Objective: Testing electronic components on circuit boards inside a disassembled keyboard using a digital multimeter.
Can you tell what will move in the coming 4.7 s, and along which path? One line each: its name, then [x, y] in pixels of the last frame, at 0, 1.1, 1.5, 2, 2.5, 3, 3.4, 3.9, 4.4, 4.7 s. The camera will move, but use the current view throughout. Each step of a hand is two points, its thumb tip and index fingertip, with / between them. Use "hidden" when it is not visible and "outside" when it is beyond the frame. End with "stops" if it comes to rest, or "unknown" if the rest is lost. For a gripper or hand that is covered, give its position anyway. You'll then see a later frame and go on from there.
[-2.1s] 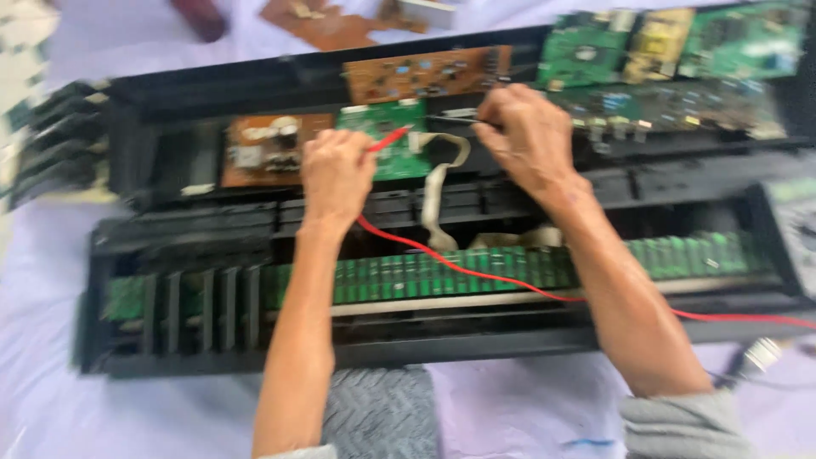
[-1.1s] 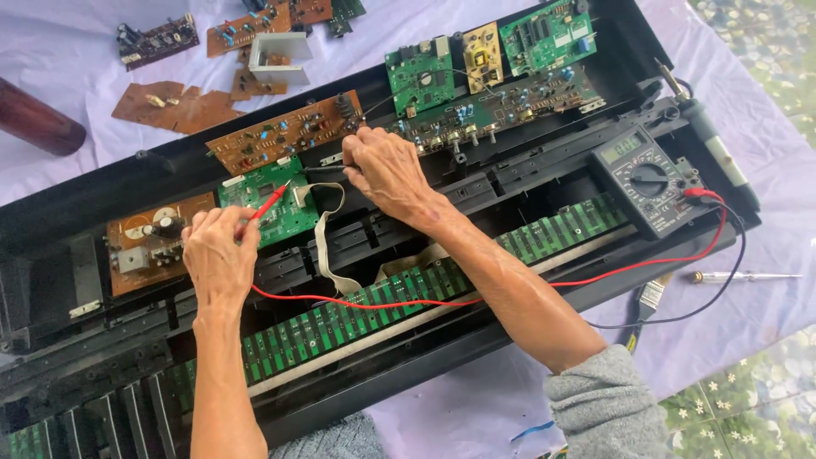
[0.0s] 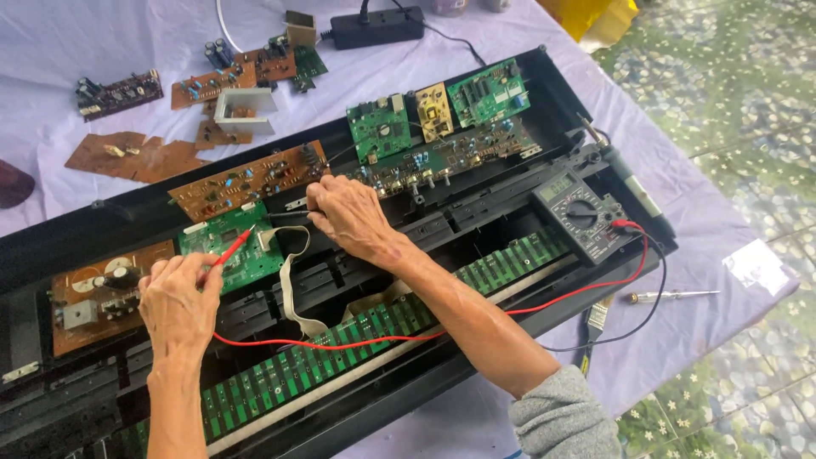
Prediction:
red test probe with lead: [232, 249] [232, 250] [233, 250] [231, 255] [230, 251] [225, 252] [244, 241] [217, 238] [263, 233] [263, 230]
black test probe with lead: [297, 213] [295, 215] [294, 217] [298, 197] [317, 187] [323, 190] [323, 191] [325, 187] stops
left hand: [217, 272]/[215, 266] [221, 271]/[217, 267] [223, 271]/[220, 266] [226, 271]/[223, 269] [224, 271]/[220, 266] [217, 268]/[214, 265] [237, 259]/[232, 257] [205, 262]/[206, 254] [248, 244]/[253, 242] [250, 247]/[251, 244]
right hand: [310, 217]/[317, 208] [308, 218]/[316, 210] [309, 220]/[317, 214] [322, 199]/[324, 194] [339, 188]/[340, 183] [344, 187]/[347, 183] [347, 186]/[346, 184] [348, 184]/[350, 180] stops

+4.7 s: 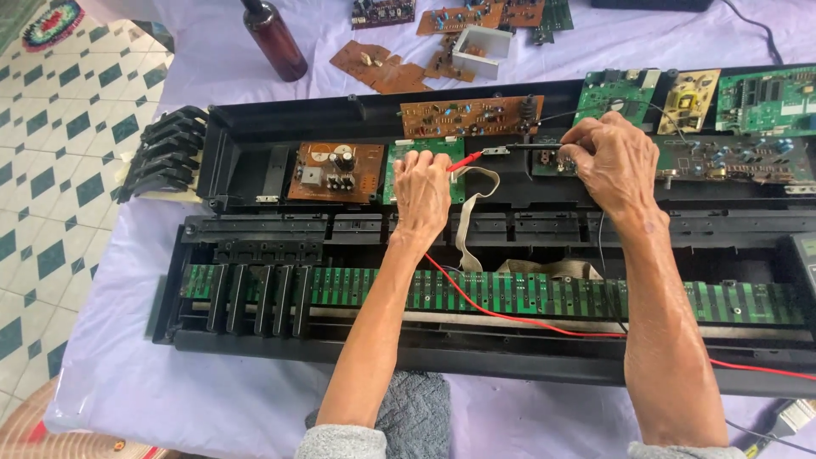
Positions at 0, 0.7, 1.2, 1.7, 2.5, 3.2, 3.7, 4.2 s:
red test probe with lead: [460, 163] [460, 164] [460, 165] [460, 165] [462, 163] [500, 135] [780, 231] [779, 278]
black test probe with lead: [541, 147] [539, 147] [546, 147] [546, 147] [543, 146] [531, 116] [795, 223] [784, 271]
left hand: [444, 174]/[447, 172] [441, 176]/[446, 173] [436, 171]/[446, 172] [438, 173]/[446, 172] [438, 171]/[447, 173] [500, 158]/[498, 144] [775, 277]/[771, 250] outside
right hand: [565, 151]/[564, 142] [566, 150]/[564, 144] [572, 146]/[573, 143] [573, 146]/[572, 144] [568, 147]/[570, 143] [548, 149]/[544, 138] [725, 294]/[702, 298] [752, 322]/[737, 323]

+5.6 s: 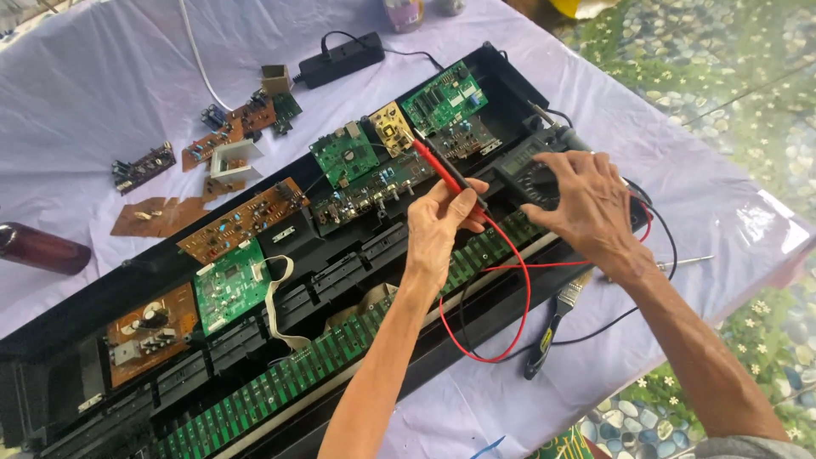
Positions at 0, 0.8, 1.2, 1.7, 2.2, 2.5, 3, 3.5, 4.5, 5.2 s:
black digital multimeter: [541, 180] [528, 187] [513, 207] [517, 204] [514, 202] [560, 173] [541, 190] [636, 148] [581, 174] [648, 154]
red test probe with lead: [439, 170] [440, 198] [439, 203] [455, 216] [438, 208] stops
black test probe with lead: [453, 172] [448, 198] [449, 201] [464, 210] [449, 205] [449, 206] [453, 206] [450, 202] [451, 208] [450, 210]
left hand: [474, 190]/[482, 186] [468, 217]/[475, 214] [470, 220]/[476, 218] [494, 231]/[498, 224] [471, 224]/[475, 222] [470, 225]/[475, 221] [472, 228]/[477, 223] [470, 228]/[480, 224] stops
right hand: [528, 214]/[540, 159] [513, 218]/[527, 168] [486, 232]/[506, 186] [478, 259]/[475, 243] [505, 237]/[517, 189] [539, 211]/[571, 164] [528, 221]/[545, 176] [615, 176]/[649, 134] [564, 207]/[586, 159] [624, 174]/[652, 142]

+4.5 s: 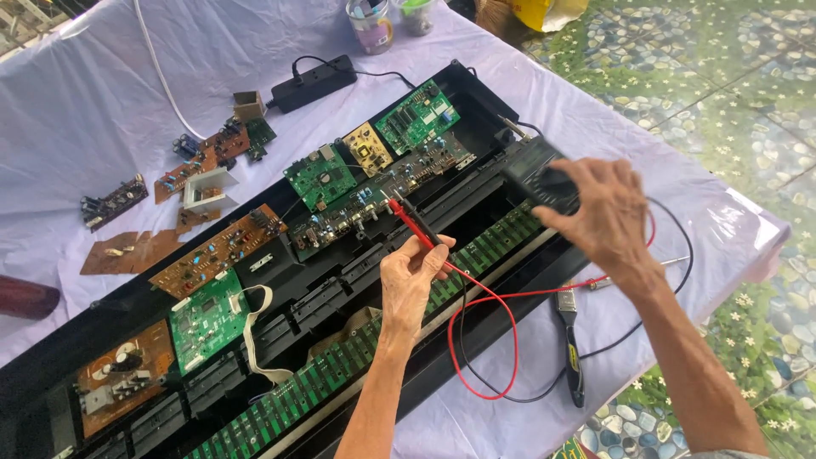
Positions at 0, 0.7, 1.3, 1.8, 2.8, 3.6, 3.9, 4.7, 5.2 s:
black digital multimeter: [549, 182] [615, 157] stops
red test probe with lead: [413, 227] [412, 229] [409, 227] [346, 226] [337, 226] [316, 228] [324, 226] [342, 220] [348, 237]
black test probe with lead: [422, 224] [421, 226] [418, 223] [351, 218] [344, 220] [322, 221] [331, 219] [352, 215] [353, 227]
black-handled paintbrush: [570, 342] [570, 342] [570, 342] [570, 342] [621, 263] [615, 260] [617, 261] [608, 314] [608, 314]
clear tester screwdriver: [622, 275] [622, 275] [622, 275] [622, 275] [625, 279] [608, 311] [602, 321] stops
left hand: [446, 244]/[451, 242] [446, 248]/[455, 244] [448, 245]/[452, 241] [379, 231]/[388, 222] [357, 229]/[366, 218] [334, 232]/[341, 219] [343, 230]/[351, 218] [366, 228]/[373, 218] [375, 231]/[378, 220]
right hand: [537, 215]/[553, 167] [594, 179]/[618, 146] [454, 329]/[447, 272] [550, 353]/[535, 350] [669, 267]/[640, 269] [632, 314]/[619, 303] [665, 286]/[638, 251] [642, 320]/[641, 310] [696, 313]/[681, 246]

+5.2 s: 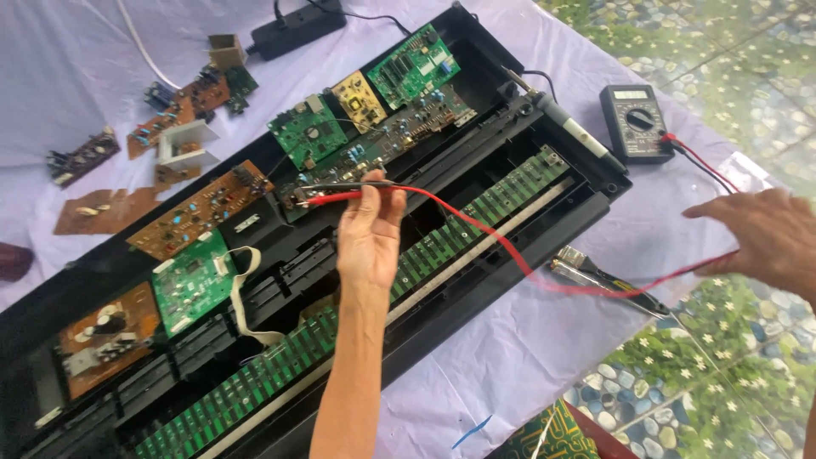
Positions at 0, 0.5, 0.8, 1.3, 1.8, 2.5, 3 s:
black digital multimeter: [636, 122] [636, 122] [636, 122] [636, 122] [636, 122] [608, 111] [622, 113]
red test probe with lead: [342, 196] [355, 187] [387, 184] [469, 137] [477, 148] stops
black test probe with lead: [347, 186] [365, 177] [399, 167] [487, 130] [500, 133] stops
left hand: [372, 188]/[376, 177] [383, 186]/[396, 174] [385, 184]/[407, 160] [400, 187]/[413, 165] [394, 189]/[405, 168] [398, 193]/[408, 174] [415, 191]/[420, 170]
right hand: [695, 277]/[686, 210] [468, 276]/[446, 271] [566, 198]/[533, 192] [587, 213]/[582, 188] [670, 167]/[664, 146] [601, 147]/[617, 86] [676, 140]/[683, 106]

